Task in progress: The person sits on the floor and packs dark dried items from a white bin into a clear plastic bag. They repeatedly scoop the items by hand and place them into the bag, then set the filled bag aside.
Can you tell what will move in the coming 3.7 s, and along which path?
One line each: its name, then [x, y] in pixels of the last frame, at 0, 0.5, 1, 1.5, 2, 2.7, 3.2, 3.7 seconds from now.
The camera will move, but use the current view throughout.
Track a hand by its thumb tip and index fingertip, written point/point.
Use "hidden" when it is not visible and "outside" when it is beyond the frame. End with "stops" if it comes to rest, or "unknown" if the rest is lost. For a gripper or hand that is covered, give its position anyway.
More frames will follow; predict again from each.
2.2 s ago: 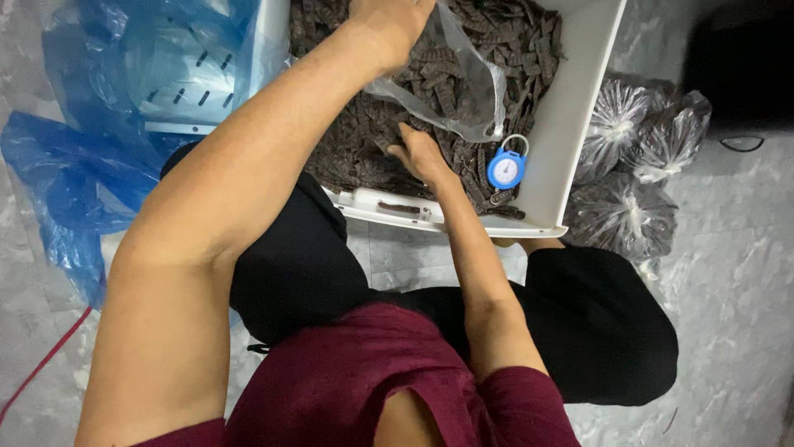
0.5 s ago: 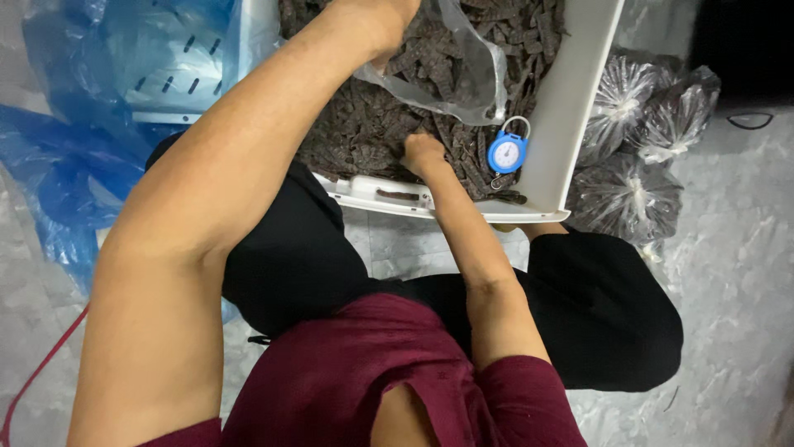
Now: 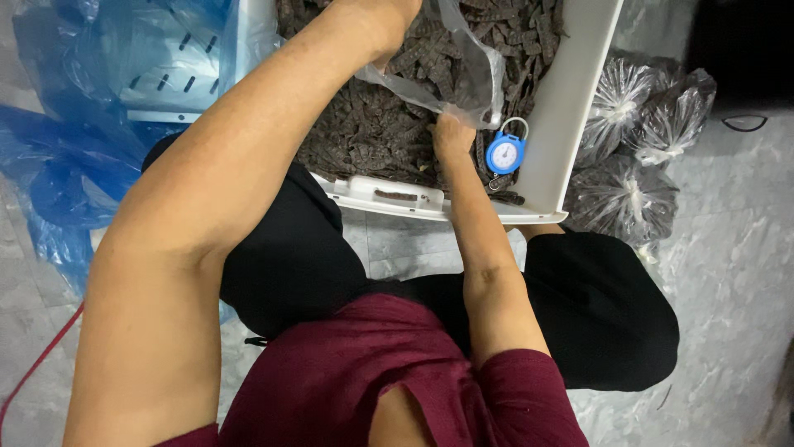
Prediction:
clear plastic bag: [444, 65] [445, 67] [443, 63] [440, 59] [442, 54] [444, 40] [444, 58] [445, 73]
handful of dark dried strips: hidden hidden hidden [392, 130] [390, 107] [426, 43] hidden hidden
right hand: [425, 120]/[444, 108] [406, 145]/[415, 100] [400, 116]/[398, 98] [390, 137]/[394, 122] [374, 123]/[374, 130] [460, 53]/[433, 44] [402, 154]/[403, 132] [390, 138]/[395, 112]

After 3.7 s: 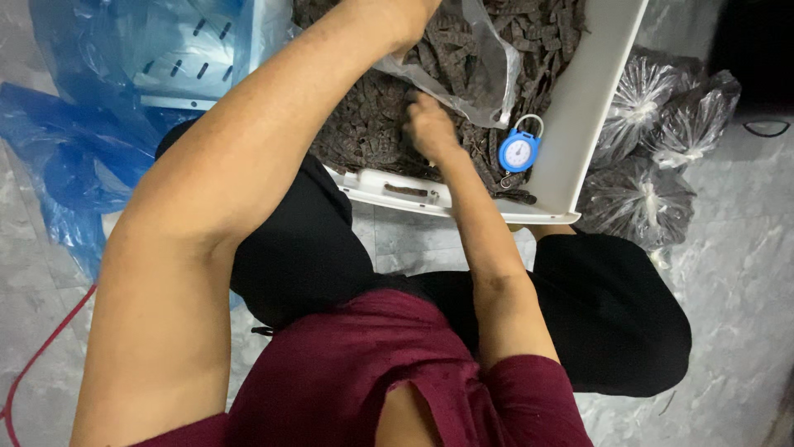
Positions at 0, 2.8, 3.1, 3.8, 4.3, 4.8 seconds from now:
right hand: [403, 130]/[409, 104] [416, 89]/[406, 89] [359, 118]/[381, 73] [382, 109]/[382, 81] [356, 122]/[365, 89] [383, 141]/[379, 123]

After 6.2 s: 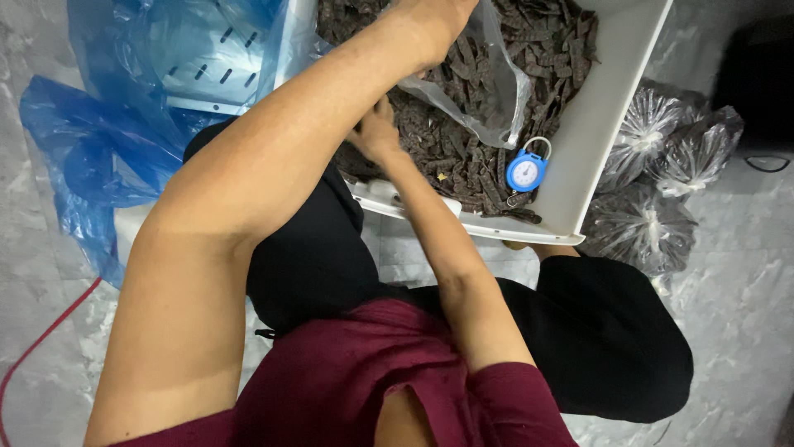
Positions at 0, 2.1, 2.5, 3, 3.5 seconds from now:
handful of dark dried strips: hidden hidden [406, 137] [432, 151] [451, 140]
right hand: [333, 131]/[357, 83] [375, 143]/[380, 121] [403, 148]/[407, 138] [426, 167]/[427, 157] [447, 139]/[444, 135]

